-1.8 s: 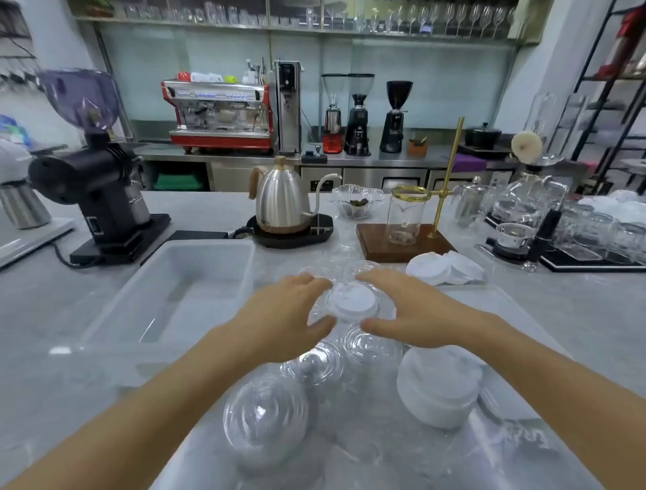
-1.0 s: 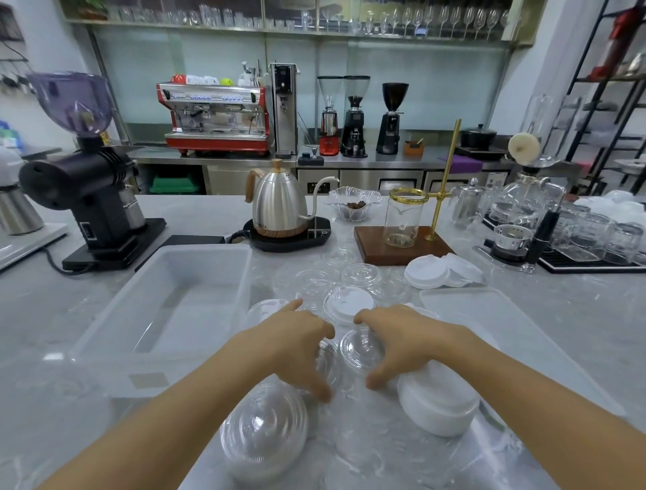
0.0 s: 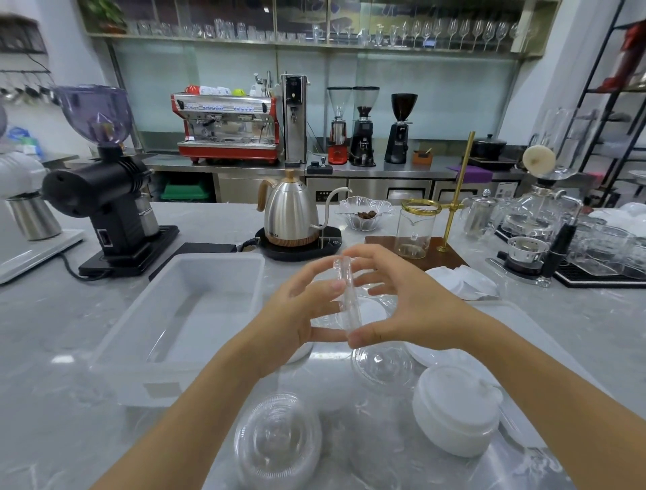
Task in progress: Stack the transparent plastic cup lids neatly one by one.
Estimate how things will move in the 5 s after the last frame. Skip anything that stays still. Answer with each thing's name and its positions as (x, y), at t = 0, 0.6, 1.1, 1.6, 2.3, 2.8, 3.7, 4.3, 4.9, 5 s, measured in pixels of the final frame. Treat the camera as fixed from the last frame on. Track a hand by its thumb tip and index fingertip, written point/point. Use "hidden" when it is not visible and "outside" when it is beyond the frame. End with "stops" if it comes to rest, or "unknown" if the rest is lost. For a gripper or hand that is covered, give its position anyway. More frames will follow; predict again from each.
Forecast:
clear plastic cup lid: (346, 298) (341, 304) (321, 301) (316, 297) (308, 282) (255, 262) (265, 269) (259, 258) (214, 263) (213, 264)
clear plastic cup lid: (382, 362) (382, 362) (375, 359) (351, 280) (316, 281) hidden hidden hidden hidden hidden
clear plastic cup lid: hidden hidden hidden hidden hidden (325, 305) (310, 236) (273, 253) hidden hidden
left hand: (347, 283)/(353, 260) (344, 291)/(343, 265) (320, 288)/(315, 267) (317, 284)/(314, 264) (312, 261)/(321, 251) (246, 241)/(257, 228) (263, 247)/(279, 240) (260, 235)/(277, 231) (206, 243)/(225, 237) (205, 244)/(224, 237)
right hand: (344, 343)/(339, 254) (340, 345)/(331, 257) (365, 390)/(374, 341) (349, 304)/(348, 252) (314, 299)/(304, 236) (318, 317)/(318, 266) (305, 267)/(295, 207) (272, 251)/(262, 210) (298, 306)/(318, 275) (299, 305)/(317, 271)

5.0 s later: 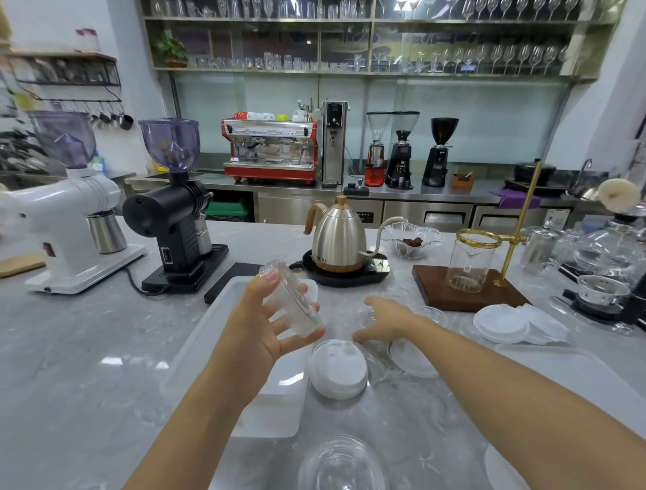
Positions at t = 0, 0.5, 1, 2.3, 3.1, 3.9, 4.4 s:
clear plastic cup lid: (292, 299) (325, 300) (356, 295) (333, 309) (368, 303) (357, 302) (355, 312)
clear plastic cup lid: (369, 321) (363, 260) (363, 290) hidden hidden hidden hidden
clear plastic cup lid: (429, 320) (429, 320) (429, 320) (420, 313) (382, 296) hidden hidden
left hand: (282, 278)/(291, 268) (319, 274)/(331, 271) (364, 267)/(372, 261) (334, 289)/(340, 280) (372, 278)/(381, 271) (357, 284)/(362, 278) (354, 288)/(349, 278)
right hand: (350, 335)/(366, 300) (365, 287)/(355, 240) (372, 313)/(347, 253) (401, 324)/(422, 297) (382, 316)/(360, 254) (407, 303)/(404, 283) (383, 301)/(399, 282)

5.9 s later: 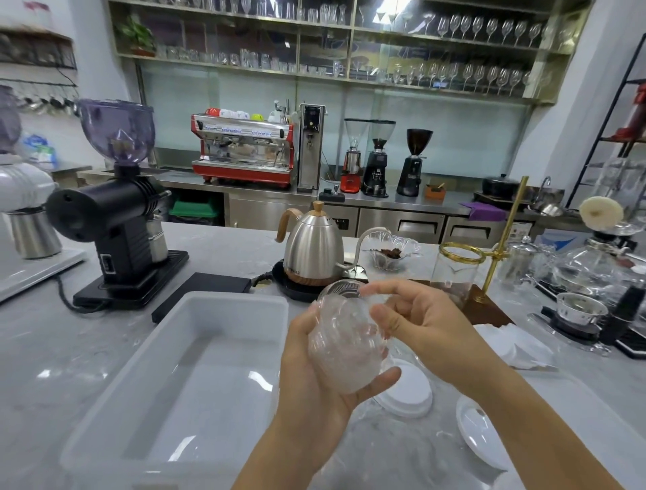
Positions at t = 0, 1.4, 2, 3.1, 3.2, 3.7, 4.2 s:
clear plastic cup lid: (345, 346) (361, 360) (361, 361) (365, 363) (368, 366) (375, 375) (370, 382)
clear plastic cup lid: hidden (439, 355) (440, 333) (381, 357) hidden hidden hidden
left hand: (325, 304)/(370, 308) (360, 326)/(380, 327) (363, 326)/(377, 328) (384, 334)/(394, 318) (379, 338)/(394, 332) (380, 347)/(397, 342) (369, 347)/(391, 349)
right hand: (371, 309)/(358, 292) (432, 373)/(428, 329) (431, 355)/(429, 302) (384, 409)/(357, 303) (398, 387)/(373, 289) (556, 355)/(535, 322) (559, 485)/(532, 396)

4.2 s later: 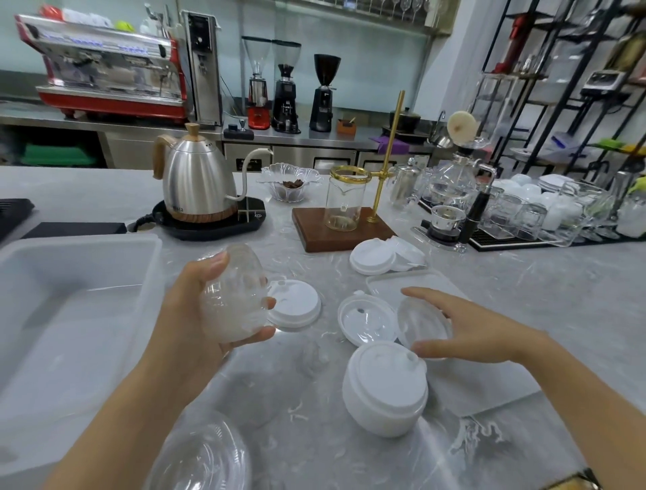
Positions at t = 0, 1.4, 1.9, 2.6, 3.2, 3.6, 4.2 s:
clear plastic cup lid: (233, 296) (217, 278) (195, 351) (177, 476) hidden hidden hidden
clear plastic cup lid: (424, 325) (220, 272) hidden hidden hidden hidden hidden
stack of clear plastic lids: (200, 458) (200, 458) (200, 458) (200, 458) (210, 467) (205, 471) outside
left hand: (226, 261)/(257, 262) (186, 228)/(246, 236) unknown
right hand: (410, 349)/(399, 288) (324, 312)/(328, 249) (158, 426)/(122, 258) outside/(93, 454) outside/(99, 489) outside outside

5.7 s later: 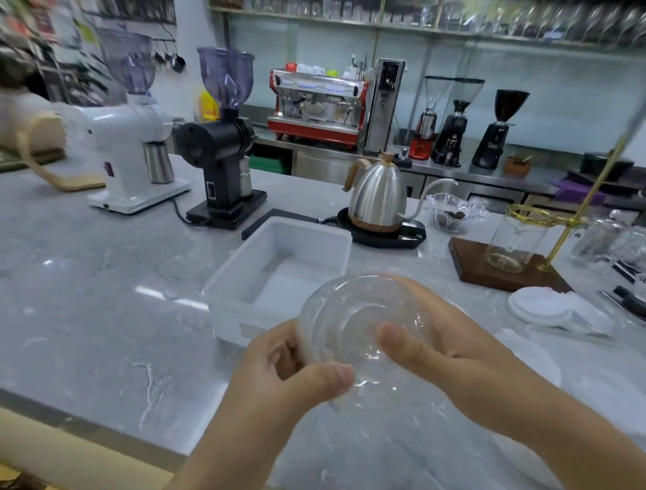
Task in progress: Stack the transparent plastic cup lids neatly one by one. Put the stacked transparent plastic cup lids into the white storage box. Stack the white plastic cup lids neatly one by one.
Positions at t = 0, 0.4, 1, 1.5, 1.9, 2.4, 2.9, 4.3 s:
stack of clear plastic lids: (363, 338) (318, 253) (292, 242) (285, 254) (283, 257) (283, 255) (289, 256) (289, 256)
small stack of white lids: (353, 312) (353, 312) (353, 312) (353, 312) (353, 312) (353, 312) (353, 312) (405, 288)
left hand: (347, 386)/(348, 352) (308, 252)/(300, 248) (285, 226)/(282, 243) (277, 238)/(274, 251) (272, 236)/(272, 253) (269, 238)/(268, 255) (268, 198)/(263, 208) (384, 282)/(372, 275)
right hand: (361, 351)/(346, 275) (323, 238)/(330, 224) (297, 220)/(305, 228) (297, 247)/(303, 252) (295, 238)/(318, 234) (305, 243)/(300, 247) (330, 187)/(325, 188) (401, 299)/(421, 273)

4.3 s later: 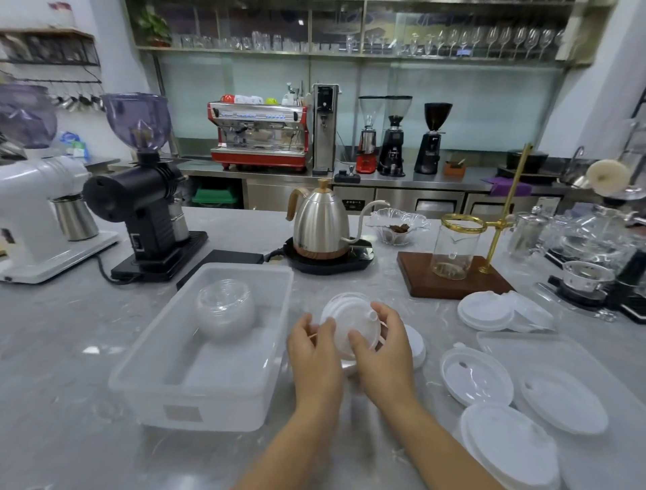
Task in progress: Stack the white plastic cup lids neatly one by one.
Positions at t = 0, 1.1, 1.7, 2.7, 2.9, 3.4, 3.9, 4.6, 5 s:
small stack of white lids: (350, 325) (337, 334) (328, 342) (324, 340) (331, 343) (326, 340) (333, 344) (340, 343) (340, 353)
white plastic cup lid: (412, 346) (412, 346) (384, 334) (353, 327) (349, 333) (344, 334) (344, 337) (346, 337) (347, 346)
left hand: (329, 322)/(318, 314) (324, 299)/(354, 304) (325, 312)/(339, 314) (305, 302)/(339, 298) (323, 308)/(353, 306) (321, 313)/(356, 314) (322, 305)/(354, 307) (334, 313)/(355, 306) (336, 315)/(351, 312)
right hand: (351, 335)/(367, 303) (326, 341)/(345, 298) (371, 332)/(410, 302) (327, 341)/(363, 295) (322, 345)/(359, 298) (319, 359)/(345, 307) (315, 354)/(346, 311) (310, 361)/(343, 312) (344, 323)/(359, 300)

